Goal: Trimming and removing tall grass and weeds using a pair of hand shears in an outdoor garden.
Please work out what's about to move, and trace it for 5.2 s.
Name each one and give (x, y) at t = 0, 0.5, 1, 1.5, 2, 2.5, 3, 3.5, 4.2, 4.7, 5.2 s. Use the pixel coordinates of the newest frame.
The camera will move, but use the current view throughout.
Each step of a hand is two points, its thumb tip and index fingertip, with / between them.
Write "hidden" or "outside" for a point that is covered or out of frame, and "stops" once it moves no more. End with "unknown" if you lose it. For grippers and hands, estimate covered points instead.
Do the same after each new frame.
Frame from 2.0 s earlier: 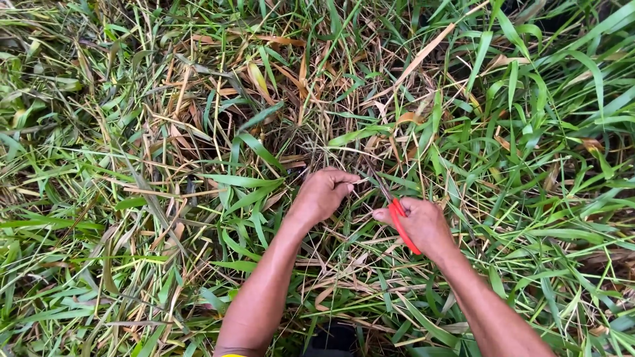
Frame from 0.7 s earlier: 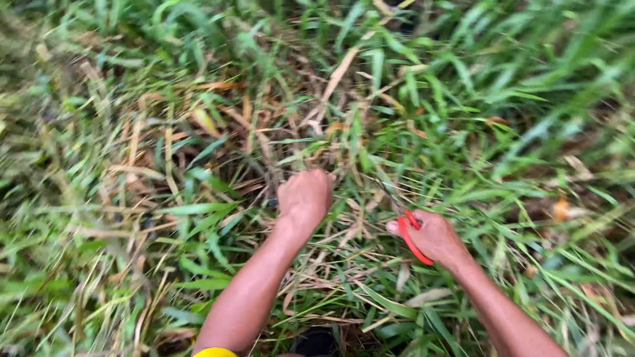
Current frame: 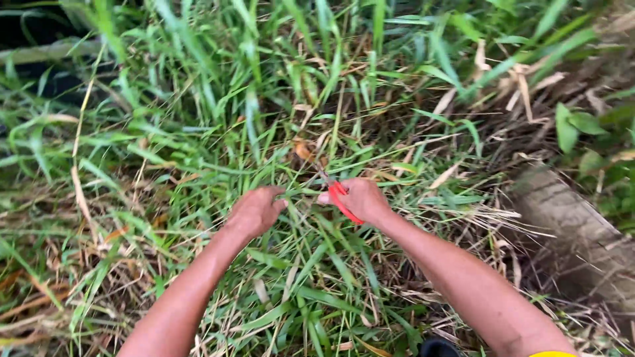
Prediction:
red-handled shears: (334, 190) (439, 180) (476, 165) (481, 175) (447, 148) (444, 147) (476, 152) (470, 153) (449, 136) (462, 143) (470, 139)
small dry leaf: hidden hidden hidden hidden hidden hidden (477, 54) (437, 74) (429, 113) hidden hidden
left hand: (282, 203)/(284, 195) (373, 154)/(371, 144) (433, 111)/(399, 97) (419, 108)/(416, 106) (423, 110)/(423, 108) (416, 106)/(413, 106) (469, 64)/(450, 40) (418, 70)/(427, 66) (418, 112)/(426, 107) (386, 107)/(386, 101) (437, 7)/outside
right hand: (330, 198)/(345, 209) (426, 190)/(445, 187) (475, 172)/(483, 172) (474, 184)/(489, 178) (439, 155)/(461, 140) (442, 160)/(457, 152) (458, 151)/(468, 164) (457, 159)/(472, 161) (440, 146)/(464, 139) (460, 147)/(474, 148) (456, 143)/(476, 145)

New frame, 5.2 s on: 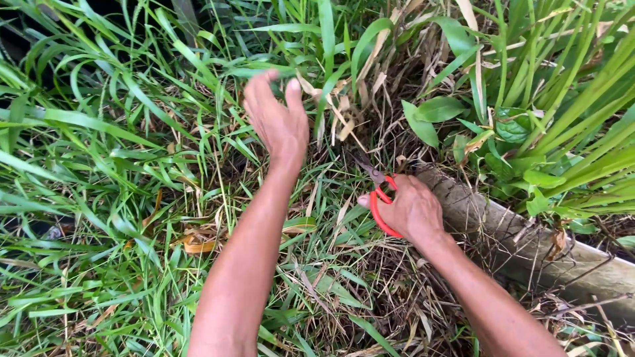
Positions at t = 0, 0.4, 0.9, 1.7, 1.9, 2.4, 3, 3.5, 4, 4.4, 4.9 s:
red-handled shears: (381, 188) (367, 191) (377, 190) (372, 198) (385, 196) (385, 188) (380, 167) (371, 172) (382, 197) (363, 176) (386, 204)
leafy green grass shoot: hidden hidden (330, 86) (330, 86) (330, 86) (330, 86) (324, 105) (322, 113) (317, 133) (321, 143) (283, 201)
left hand: (288, 81)/(274, 70) (273, 60)/(269, 41) (324, 173)/(329, 162) (331, 183)/(334, 170) (323, 176)/(300, 149) (351, 119)/(321, 102) (329, 156)/(331, 146) (331, 170)/(333, 160) (317, 189)/(325, 179) (319, 208)/(333, 191) (304, 216)/(309, 204)
right hand: (367, 198)/(391, 190) (356, 201)/(383, 183) (368, 205)/(389, 187) (373, 208)/(388, 206) (372, 207)/(392, 205) (363, 199)/(389, 195) (375, 183)/(394, 162) (374, 183)/(388, 171) (357, 208)/(383, 201) (345, 192)/(372, 190) (366, 198)/(375, 219)

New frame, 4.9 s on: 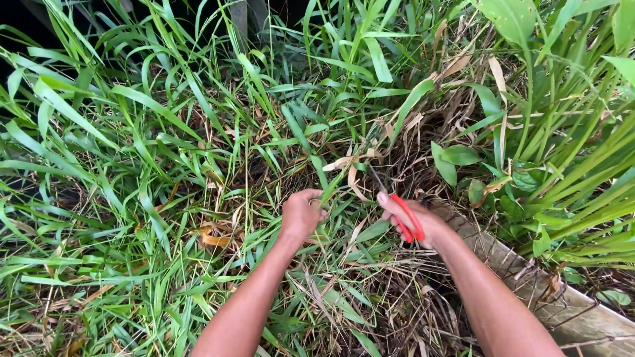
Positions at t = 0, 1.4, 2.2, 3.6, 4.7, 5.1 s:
red-handled shears: (397, 205) (390, 203) (386, 157) (358, 212) (356, 251) (305, 271)
leafy green grass shoot: (319, 174) (332, 214) hidden hidden hidden hidden
long stalk with dry leaves: hidden hidden (383, 127) (357, 124) (329, 199) (287, 230)
left hand: (318, 205)/(323, 195) (301, 229)/(309, 219) (322, 229)/(322, 213) (305, 183)/(293, 168) (242, 240)/(251, 231) (229, 264)/(237, 255)
right hand: (380, 196)/(383, 219) (375, 189)/(380, 211) (381, 150)/(389, 170) (356, 189)/(344, 224) (345, 247)/(349, 265) (292, 257)/(297, 289)

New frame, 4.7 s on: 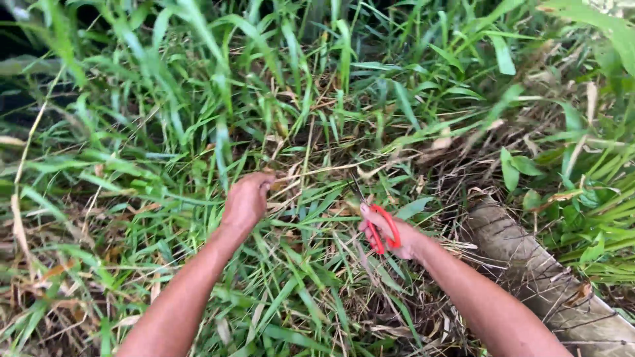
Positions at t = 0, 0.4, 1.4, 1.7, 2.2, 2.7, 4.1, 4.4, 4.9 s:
red-handled shears: (371, 216) (323, 224) (320, 220) (363, 213) (449, 213) (502, 198) (488, 195) (506, 201) (511, 191)
long stalk with dry leaves: (352, 165) (309, 186) (245, 196) (239, 201) hidden hidden hidden hidden hidden
left hand: (266, 187)/(274, 181) (251, 207)/(259, 200) (184, 221)/(190, 214) (201, 205)/(201, 192) (384, 186)/(387, 177) (521, 106)/(500, 117) (437, 196)/(440, 195) (430, 171)/(420, 150) (464, 168)/(460, 147)
right hand: (363, 209)/(360, 229) (315, 210)/(311, 241) (303, 210)/(316, 230) (346, 207)/(355, 222) (437, 202)/(432, 220) (501, 182)/(482, 198) (483, 189)/(473, 208) (513, 184)/(480, 203) (518, 170)/(489, 189)

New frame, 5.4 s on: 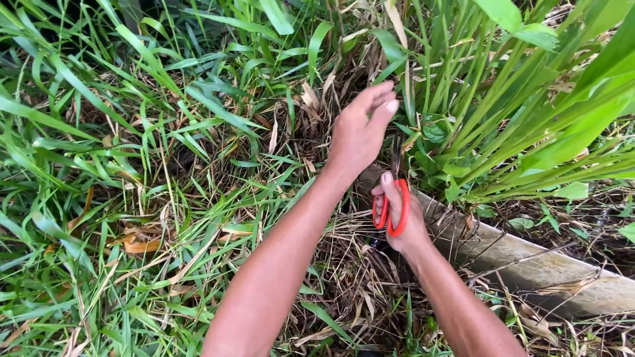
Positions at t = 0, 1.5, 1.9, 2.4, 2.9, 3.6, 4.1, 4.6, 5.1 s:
red-handled shears: (393, 193) (401, 169) (402, 166) (377, 169) (382, 206) (412, 207) (406, 216) (425, 203) (409, 217)
long thin grass stem: hidden outside outside outside (218, 85) hidden hidden hidden hidden
grass stalk with green blades: hidden hidden hidden hidden hidden (356, 56) (334, 104) (323, 144) (321, 148)
left hand: (389, 105)/(390, 86) outside outside outside (115, 78)/(142, 71) (414, 108)/(398, 92) (370, 118)/(373, 114) (362, 141)/(363, 137) (361, 144)/(364, 140)
right hand: (387, 175)/(376, 191) (394, 159)/(378, 170) (391, 152)/(375, 167) (370, 161)/(355, 175) (368, 191)/(362, 204) (401, 196)/(390, 212) (392, 207)/(386, 221) (429, 192)/(401, 205) (405, 202)/(387, 218)

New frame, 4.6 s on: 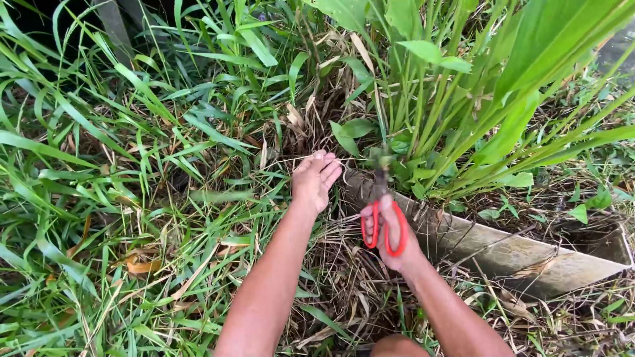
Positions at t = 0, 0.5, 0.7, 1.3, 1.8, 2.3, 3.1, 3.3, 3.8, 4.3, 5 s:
red-handled shears: (382, 206) (371, 221) (369, 198) (347, 218) (312, 243) (303, 248) (334, 164) (328, 149) (284, 184) (303, 179) (323, 181)
left hand: (319, 155)/(321, 151) (319, 157)/(323, 154) (321, 158)/(324, 155) (290, 195)/(297, 191) (246, 267)/(262, 266) (194, 282)/(213, 273) (228, 255)/(228, 232) (227, 251)/(227, 228) (263, 167)/(247, 148) (275, 162)/(280, 152) (276, 171)/(284, 168)
right hand: (383, 196)/(362, 212) (365, 208)/(353, 225) (363, 187)/(354, 210) (334, 212)/(339, 230) (296, 240)/(309, 259) (290, 247)/(303, 260) (330, 140)/(329, 154) (317, 132)/(321, 147) (274, 191)/(287, 199) (289, 183)/(297, 192) (314, 166)/(312, 192)

